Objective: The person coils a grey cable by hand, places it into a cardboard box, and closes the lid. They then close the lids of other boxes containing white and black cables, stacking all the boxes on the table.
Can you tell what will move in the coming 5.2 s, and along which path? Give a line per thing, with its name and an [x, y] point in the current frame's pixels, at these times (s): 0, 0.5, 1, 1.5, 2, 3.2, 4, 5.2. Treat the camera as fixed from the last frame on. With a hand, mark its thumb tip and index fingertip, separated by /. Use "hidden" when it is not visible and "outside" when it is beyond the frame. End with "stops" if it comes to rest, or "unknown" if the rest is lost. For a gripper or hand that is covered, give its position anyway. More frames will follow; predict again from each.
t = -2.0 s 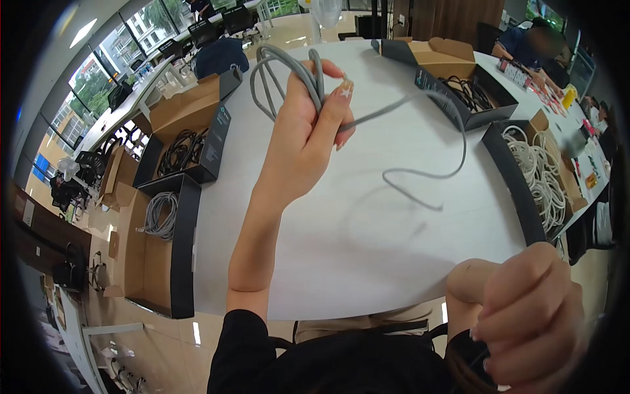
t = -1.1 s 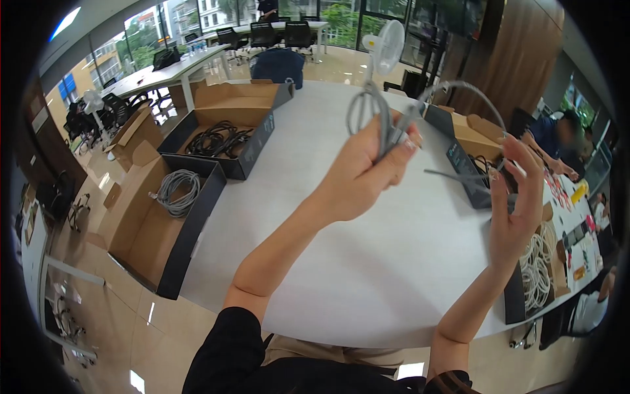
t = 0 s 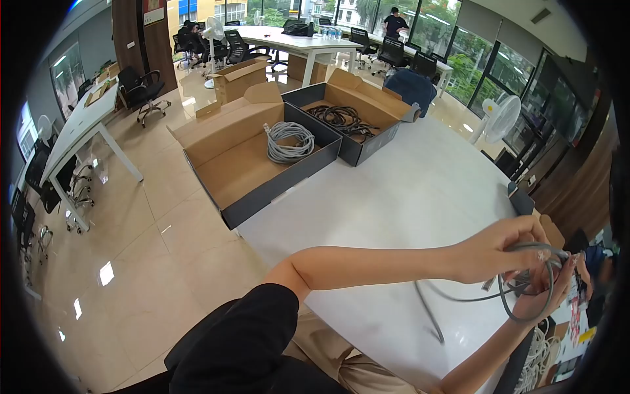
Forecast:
grey network cable: [530, 276] [522, 236] [536, 261] [541, 272] [503, 157] [517, 226] [517, 227] [516, 237]
left hand: [544, 256]/[536, 259] [514, 220]/[515, 215] [526, 218]/[509, 254] [546, 242]/[525, 281] [494, 133]/[497, 157] [512, 184]/[522, 206] [525, 229]/[524, 248] [513, 215]/[509, 233]
right hand: [574, 268]/[561, 248] [549, 254]/[547, 226] [558, 265]/[546, 270] [558, 250]/[544, 262] [479, 273]/[481, 244] [554, 228]/[543, 222] [550, 225]/[539, 220] [565, 238]/[565, 230]

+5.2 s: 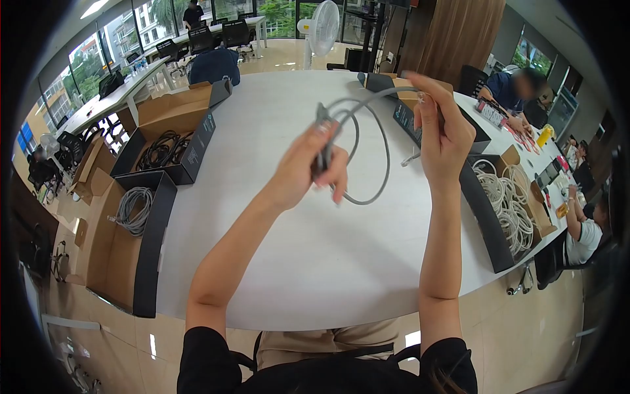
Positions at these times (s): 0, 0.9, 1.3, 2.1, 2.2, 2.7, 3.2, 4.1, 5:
grey network cable: [345, 143] [283, 127] [290, 124] [318, 127] [312, 122] [349, 127] [351, 133] [344, 169] [345, 128]
left hand: [323, 125]/[335, 144] [226, 88]/[237, 94] [233, 95]/[268, 86] [253, 108]/[287, 147] [245, 103]/[280, 138] [318, 121]/[324, 154] [315, 115]/[328, 145] [336, 136]/[345, 160] [309, 123]/[326, 106]
right hand: [421, 95]/[415, 86] [316, 190]/[317, 181] [301, 168]/[307, 166] [373, 106]/[357, 111] [366, 106]/[349, 110] [405, 108]/[369, 95] [402, 103]/[373, 99] [354, 143]/[344, 130] [371, 113]/[369, 97]

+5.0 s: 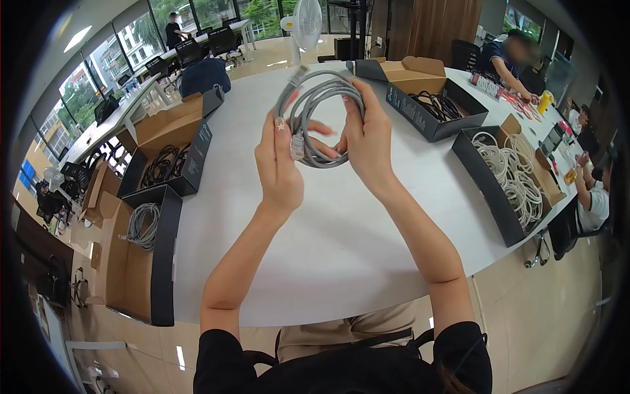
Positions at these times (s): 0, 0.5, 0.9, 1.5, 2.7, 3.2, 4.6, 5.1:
grey network cable: [323, 118] [320, 118] [341, 130] [293, 165] [264, 225] stops
black and teal TP-Link cardboard box: [141, 255] [141, 255] [141, 255] [141, 255] [147, 287] [192, 309] [312, 216] [308, 222]
left hand: [283, 119]/[300, 100] [301, 114]/[277, 79] [298, 125]/[309, 123] [223, 208]/[232, 200] [91, 305]/[79, 308] [129, 330]/[117, 324] [212, 201]/[200, 149] [188, 227]/[185, 175]
right hand: [348, 99]/[345, 85] [336, 102]/[335, 79] [358, 101]/[347, 111] [287, 171]/[279, 159] [171, 291]/[167, 279] [239, 334]/[231, 325] [412, 106]/[408, 99] [393, 158]/[401, 132]

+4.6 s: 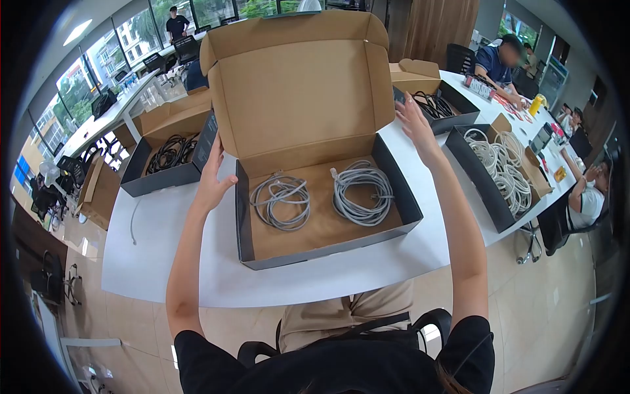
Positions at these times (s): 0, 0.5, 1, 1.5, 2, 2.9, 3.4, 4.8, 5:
black and teal TP-Link cardboard box: [323, 197] [320, 201] [325, 214] [328, 244] [320, 196] [307, 181] [296, 193] [298, 182] [304, 182]
left hand: [236, 177]/[220, 132] [211, 200]/[205, 156] [254, 275]/[224, 225] [266, 308]/[263, 296] [208, 248]/[194, 224] [207, 203]/[193, 162] [218, 207]/[187, 159] [239, 193]/[181, 155] [279, 193]/[255, 173]
right hand: [412, 101]/[408, 96] [397, 145]/[402, 124] [425, 227]/[440, 174] [422, 255]/[425, 223] [467, 159]/[473, 143] [444, 128]/[446, 124] [364, 163]/[373, 132] [359, 135]/[362, 120] [358, 133]/[361, 119]

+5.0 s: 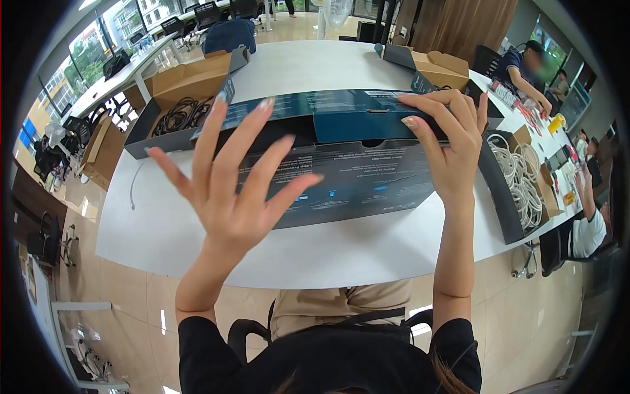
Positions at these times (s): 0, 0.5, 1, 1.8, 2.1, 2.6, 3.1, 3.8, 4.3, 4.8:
black and teal TP-Link cardboard box: [335, 163] [336, 157] [382, 165] [380, 144] [364, 117] [360, 107] [377, 113] stops
black and teal TP-Link cardboard box: [517, 183] [517, 183] [517, 183] [517, 183] [517, 183] [518, 186] [499, 245] [485, 270] [412, 211] [385, 196]
left hand: [308, 172]/[285, 146] [320, 165]/[322, 129] [201, 187]/[151, 140] [294, 187]/[281, 123] [296, 140]/[291, 111] [294, 119]/[289, 100] [418, 164]/[418, 157] [475, 186]/[474, 161] [351, 143]/[341, 118] [269, 146]/[276, 118]
right hand: [405, 119]/[409, 104] [400, 137]/[406, 114] [422, 178]/[430, 158] [428, 183]/[460, 141] [416, 150]/[435, 121] [504, 198]/[509, 194] [487, 301]/[492, 293] [471, 336]/[474, 328] [422, 281]/[418, 270] [486, 187]/[507, 169]

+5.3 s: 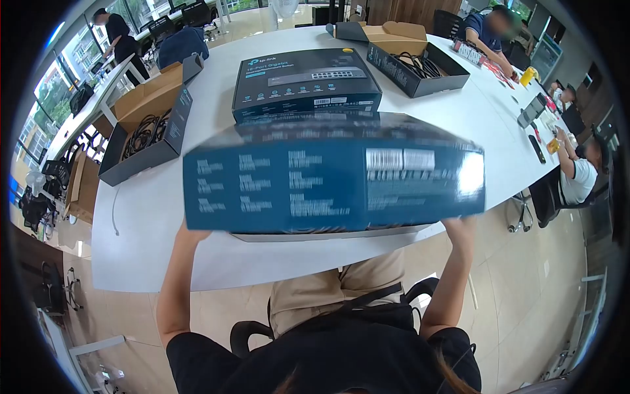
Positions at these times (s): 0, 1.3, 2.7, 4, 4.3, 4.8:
black and teal TP-Link cardboard box: [333, 177] [335, 232] [283, 71] [271, 84] stops
left hand: [226, 203]/[214, 168] [263, 311]/[260, 317] [163, 94]/[184, 74] [204, 77]/[186, 63] [207, 78]/[187, 63] [190, 84]/[190, 85]
right hand: [433, 200]/[450, 166] [445, 238]/[459, 217] [404, 21]/[408, 7] [310, 53]/[343, 34] [310, 52]/[331, 33] [320, 77]/[330, 48]

